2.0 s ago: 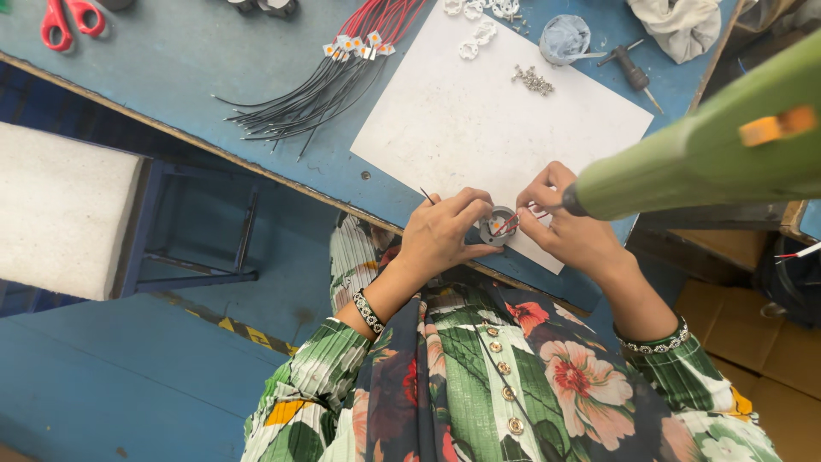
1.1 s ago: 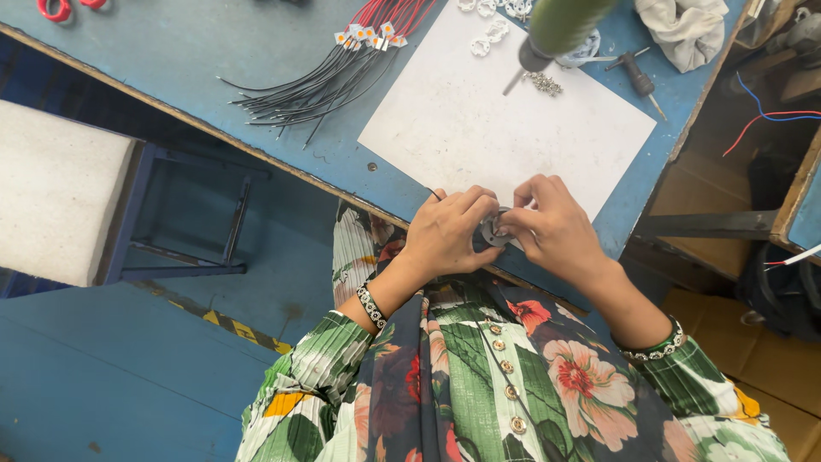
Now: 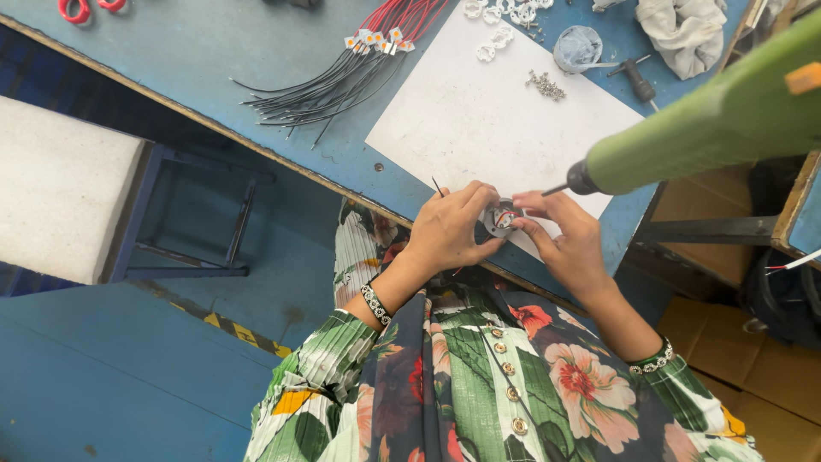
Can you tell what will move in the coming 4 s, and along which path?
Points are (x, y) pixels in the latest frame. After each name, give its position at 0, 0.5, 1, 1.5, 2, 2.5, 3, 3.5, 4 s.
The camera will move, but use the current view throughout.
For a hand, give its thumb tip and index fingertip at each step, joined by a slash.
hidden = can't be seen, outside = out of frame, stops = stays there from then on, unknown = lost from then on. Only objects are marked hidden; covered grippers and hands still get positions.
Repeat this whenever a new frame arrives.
left hand: (500, 239)/(493, 205) (500, 239)/(495, 205) (501, 229)/(497, 194) (500, 229)/(497, 191) (503, 227)/(506, 184) (406, 217)/(397, 210) (446, 218)/(454, 206) (464, 243)/(466, 237) (454, 252)/(462, 243)
right hand: (516, 219)/(520, 201) (512, 221)/(509, 210) (512, 218)/(505, 203) (513, 219)/(516, 205) (507, 223)/(518, 200) (488, 230)/(520, 197) (490, 224)/(512, 204) (497, 230)/(512, 211) (499, 230)/(516, 216)

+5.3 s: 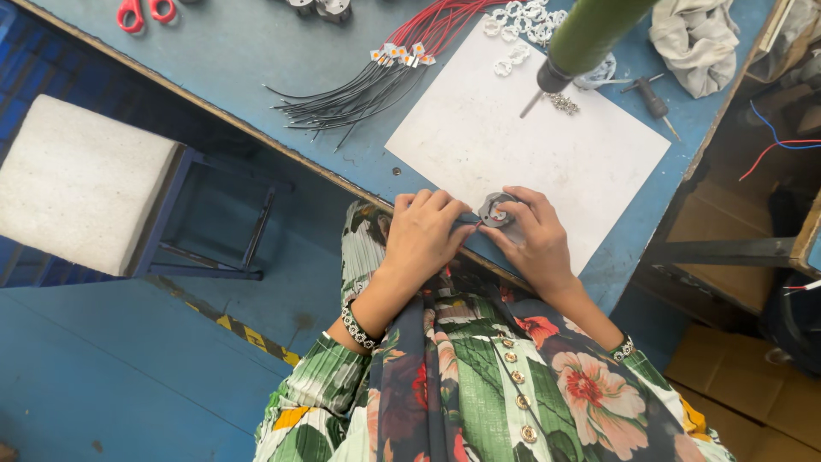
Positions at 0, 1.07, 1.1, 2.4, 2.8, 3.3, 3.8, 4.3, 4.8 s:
left hand: (471, 228)/(468, 210) (446, 204)/(444, 196) (447, 204)/(444, 194) (473, 223)/(481, 200) (476, 229)/(483, 207) stops
right hand: (486, 229)/(503, 207) (485, 223)/(504, 187) (484, 222)/(505, 183) (495, 213)/(493, 195) (495, 218)/(497, 199) stops

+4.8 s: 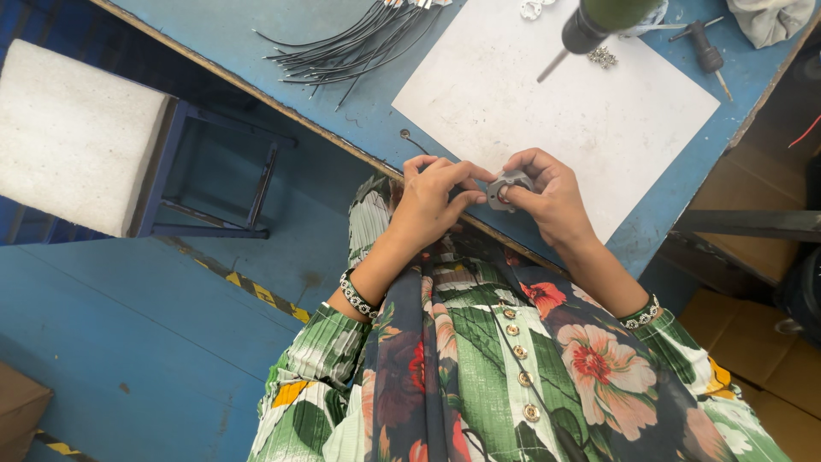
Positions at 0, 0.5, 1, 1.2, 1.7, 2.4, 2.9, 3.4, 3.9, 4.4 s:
round metal housing with LED and red and black wires: (509, 191) (509, 190) (511, 190) (513, 193) (493, 189) (505, 189) (496, 190) stops
left hand: (482, 194)/(489, 178) (483, 193)/(488, 176) (481, 194)/(489, 178) (486, 197)/(494, 183) (471, 168)/(478, 165) (442, 164)/(436, 142) (502, 218)/(500, 164) stops
right hand: (504, 188)/(507, 171) (506, 190)/(502, 169) (502, 191)/(499, 173) (503, 190)/(503, 177) (501, 193)/(489, 165) (499, 187)/(494, 172) (499, 186)/(490, 168) stops

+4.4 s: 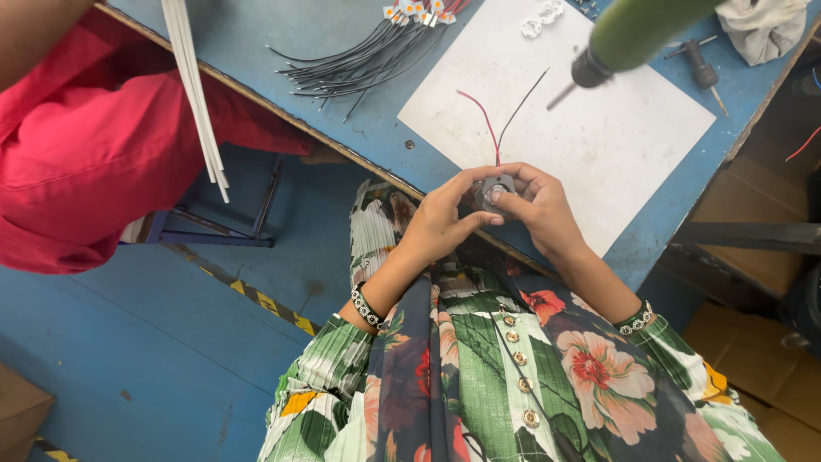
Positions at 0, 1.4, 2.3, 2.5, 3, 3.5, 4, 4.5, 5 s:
right hand: (496, 192)/(490, 175) (499, 201)/(498, 183) (504, 195)/(496, 180) (505, 196)/(497, 182) (504, 196)/(496, 182) (504, 196)/(495, 179) (513, 190)/(496, 172) (505, 191)/(496, 177) (503, 193)/(498, 180)

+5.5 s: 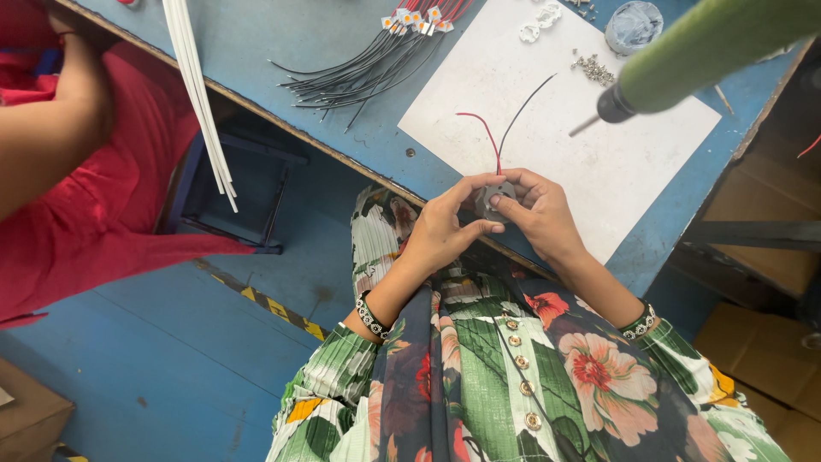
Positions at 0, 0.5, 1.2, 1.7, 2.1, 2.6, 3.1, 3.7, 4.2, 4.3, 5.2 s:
round metal housing with LED and red and black wires: (495, 200) (496, 203) (497, 200) (495, 201) (497, 201) (495, 198) (493, 197) (493, 201) (492, 208) (471, 201) outside
left hand: (494, 228)/(500, 179) (493, 231)/(500, 179) (497, 229)/(500, 178) (497, 228)/(499, 178) (498, 228)/(500, 177) (496, 226)/(497, 175) (498, 225)/(497, 174) (494, 225)/(496, 176) (491, 237)/(488, 185) (478, 222)/(465, 171) outside

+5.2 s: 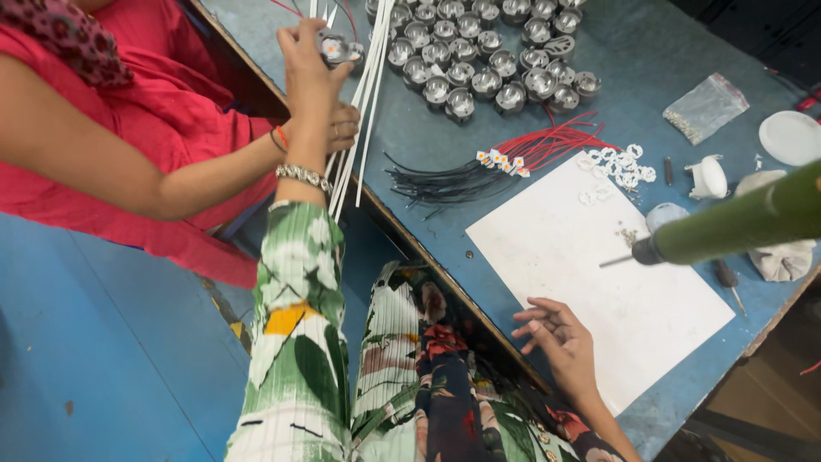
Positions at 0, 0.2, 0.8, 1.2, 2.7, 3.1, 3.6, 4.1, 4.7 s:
round metal housing with LED and red and black wires: (335, 50) (342, 34) outside outside outside outside outside outside hidden
LED chip with red and black wires: hidden hidden hidden hidden hidden hidden (510, 307) (526, 327) (563, 335)
small white plastic ring: hidden hidden hidden hidden (603, 207) (603, 207) (603, 207) (583, 231) (558, 259)
left hand: (348, 65)/(321, 24) (336, 75)/(315, 49) (342, 36)/(333, 1) (381, 41)/(374, 25) (543, 182)/(538, 168) (527, 124)/(524, 124) (515, 316)/(511, 299) (579, 229)/(575, 216) (567, 276)/(574, 262)
right hand: (534, 324)/(530, 301) (534, 322)/(531, 300) (534, 327)/(531, 308) (539, 331)/(535, 327) (535, 335)/(537, 342) (535, 334)/(536, 341) (560, 329)/(537, 321) (541, 339)/(530, 335) (576, 343)/(575, 338)

